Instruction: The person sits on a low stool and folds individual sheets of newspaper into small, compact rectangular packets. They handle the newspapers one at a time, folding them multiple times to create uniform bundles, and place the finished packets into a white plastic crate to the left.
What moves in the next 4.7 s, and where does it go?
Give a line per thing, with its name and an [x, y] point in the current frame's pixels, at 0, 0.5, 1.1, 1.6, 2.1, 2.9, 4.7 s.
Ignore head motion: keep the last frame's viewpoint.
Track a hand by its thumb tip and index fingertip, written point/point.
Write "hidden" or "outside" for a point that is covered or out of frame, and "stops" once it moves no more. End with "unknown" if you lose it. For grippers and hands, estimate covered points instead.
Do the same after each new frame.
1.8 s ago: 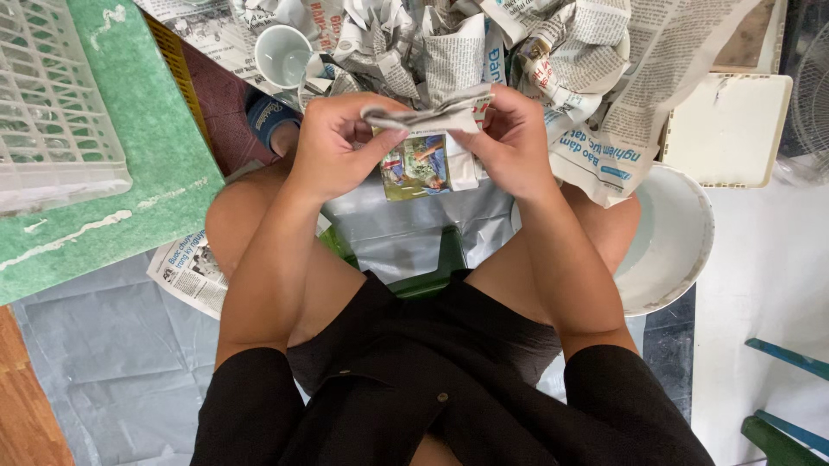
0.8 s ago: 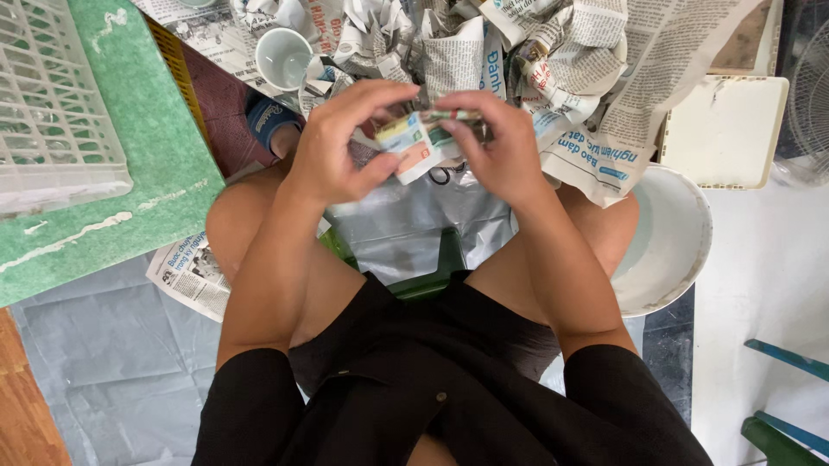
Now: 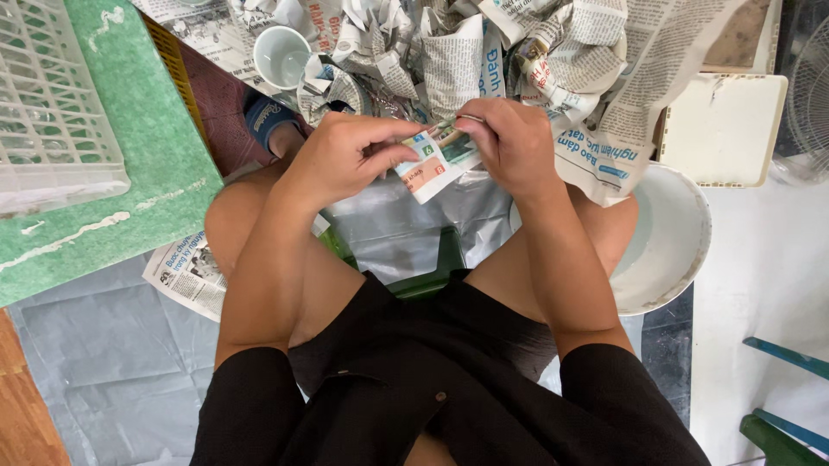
newspaper sheet with colour photos: [438, 158] [434, 153] [427, 149] [426, 131] [427, 144] [429, 147] hidden
left hand: [414, 153]/[422, 128] [422, 155]/[414, 154] [393, 142]/[421, 138] [391, 135]/[408, 100] [417, 131]/[416, 122] [418, 129]/[417, 132] outside
right hand: [456, 123]/[466, 115] [433, 150]/[453, 99] [446, 135]/[443, 125] [440, 124]/[434, 113] [448, 116]/[441, 112] [449, 116]/[438, 113] [284, 345]/[261, 303]

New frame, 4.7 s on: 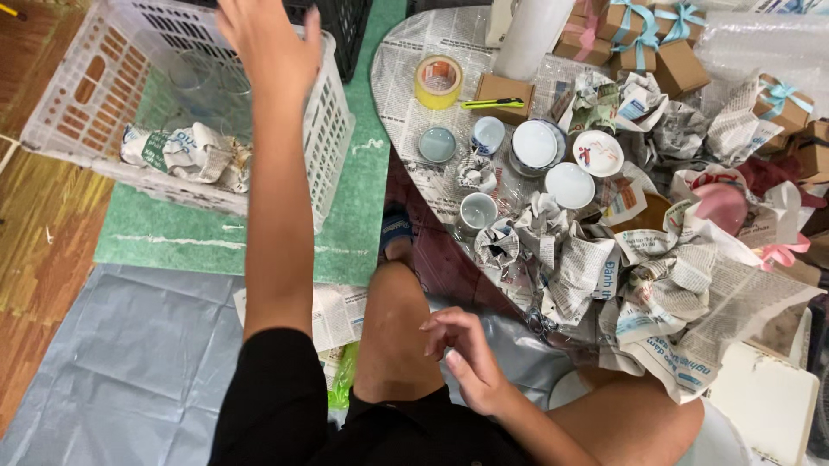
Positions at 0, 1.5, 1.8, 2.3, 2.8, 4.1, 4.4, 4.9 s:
newspaper sheet with blue headlines: [478, 171] [469, 144] [516, 154] [594, 268] [567, 264] [557, 259] [550, 267] [548, 234]
blue and white patterned teacup: hidden hidden hidden hidden [588, 276] hidden hidden [633, 285]
left hand: [324, 37]/outside [450, 140]/[439, 141] [488, 146]/[483, 143] [582, 287]/[609, 242] [560, 297]/[601, 243] [540, 267]/[568, 230] [530, 277]/[567, 233] [513, 231]/[533, 200]
right hand: [450, 354]/[440, 319] [516, 289]/[509, 273] [538, 281]/[543, 253] [594, 276]/[604, 248] [574, 283]/[601, 267] [572, 288]/[586, 276] [567, 300]/[583, 290] [677, 299]/[659, 283]

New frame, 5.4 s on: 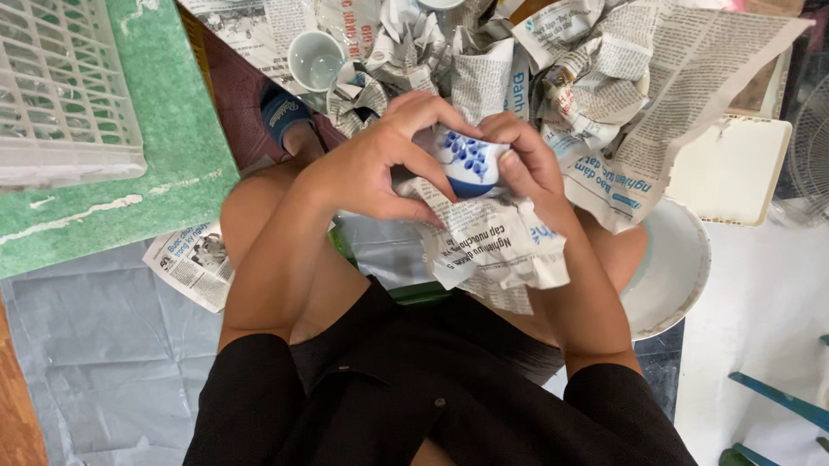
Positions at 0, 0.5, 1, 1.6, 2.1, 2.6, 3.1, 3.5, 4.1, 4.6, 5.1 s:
newspaper sheet with blue headlines: [490, 239] [536, 179] [588, 77] [519, 83] [483, 99] [415, 104] [468, 138] [461, 168] [453, 100] [456, 155] [451, 147]
blue and white patterned teacup: [468, 162] [427, 89] [387, 72] outside outside outside stops
left hand: [433, 236]/[450, 201] [432, 173]/[432, 139] [393, 126]/[405, 99] [274, 8]/outside [287, 18]/outside [320, 67]/outside [393, 133]/[419, 48] [418, 126]/[420, 114] [392, 98]/[395, 94] [413, 109]/[395, 115] [405, 92]/[402, 83]
right hand: [503, 155]/[486, 157] [499, 162]/[493, 134] [534, 152]/[542, 123] [511, 144]/[521, 118] [485, 149]/[490, 125] [459, 155]/[465, 126] [550, 119]/[544, 107] [538, 132]/[549, 129] [527, 112]/[539, 99] [544, 111]/[555, 109] [532, 102]/[541, 81]

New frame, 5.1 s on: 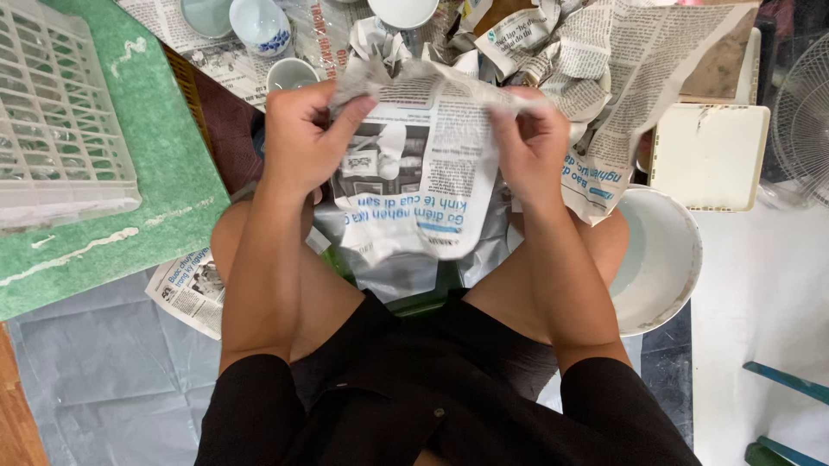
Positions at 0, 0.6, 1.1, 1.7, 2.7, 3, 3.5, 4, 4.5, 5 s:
newspaper sheet with blue headlines: [421, 155] [424, 100] [433, 155] [417, 161] [427, 163] [431, 166] [431, 177] [424, 156] [463, 122] [443, 161]
left hand: [371, 108]/[368, 99] [382, 143]/[371, 131] [371, 132]/[376, 105] [320, 130]/[341, 144] [412, 157]/[410, 142] [379, 141]/[375, 130] [411, 154]/[403, 147] [404, 162]/[384, 158] [409, 122]/[405, 114] [383, 140]/[393, 143]
right hand: [494, 107]/[501, 86] [496, 99]/[494, 89] [481, 121]/[494, 98] [507, 110]/[510, 116] [460, 136]/[456, 127] [507, 107]/[500, 102] [489, 119]/[480, 114] [456, 151]/[475, 115] [497, 108]/[517, 73] [465, 143]/[468, 125]

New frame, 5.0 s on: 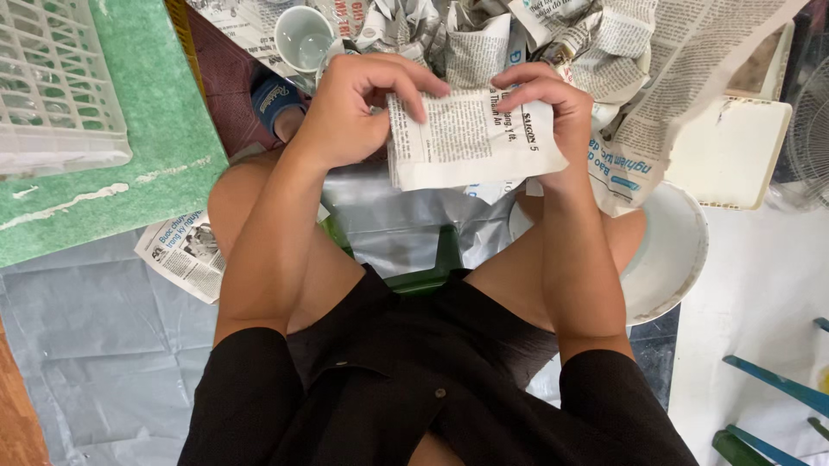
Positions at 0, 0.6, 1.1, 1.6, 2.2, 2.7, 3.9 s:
newspaper sheet with blue headlines: [473, 137] [449, 127] [449, 140] [468, 152] [474, 138] [461, 120] [460, 148]
left hand: [411, 109]/[423, 113] [409, 121]/[427, 81] [429, 110]/[426, 101] [443, 137]/[432, 133] [437, 115]/[459, 107] [411, 112]/[455, 96] [457, 136]/[452, 126]
right hand: [496, 119]/[503, 99] [489, 108]/[492, 93] [498, 101]/[498, 101] [497, 106]/[515, 71] [480, 120]/[493, 104] [487, 104]/[487, 87] [480, 110]/[489, 104]

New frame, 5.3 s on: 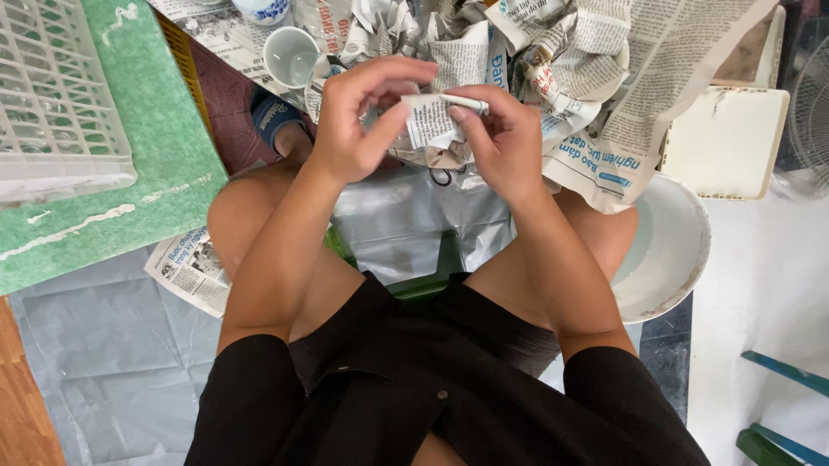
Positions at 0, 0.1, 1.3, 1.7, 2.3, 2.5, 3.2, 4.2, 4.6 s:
newspaper sheet with blue headlines: [438, 123] [438, 124] outside hidden hidden hidden hidden hidden hidden
newspaper-wrapped bundle: hidden hidden hidden outside outside outside outside [464, 116] [447, 121]
left hand: [406, 108]/[421, 96] [414, 105]/[422, 84] outside outside outside outside outside [458, 182]/[464, 142] [439, 175]/[447, 146]
right hand: [455, 110]/[451, 95] [456, 110]/[454, 92] [311, 310]/[296, 307] [321, 334]/[309, 336] [260, 380]/[242, 375] [238, 399]/[217, 384] [241, 363]/[224, 343] [487, 144]/[486, 79] [463, 153]/[471, 84]

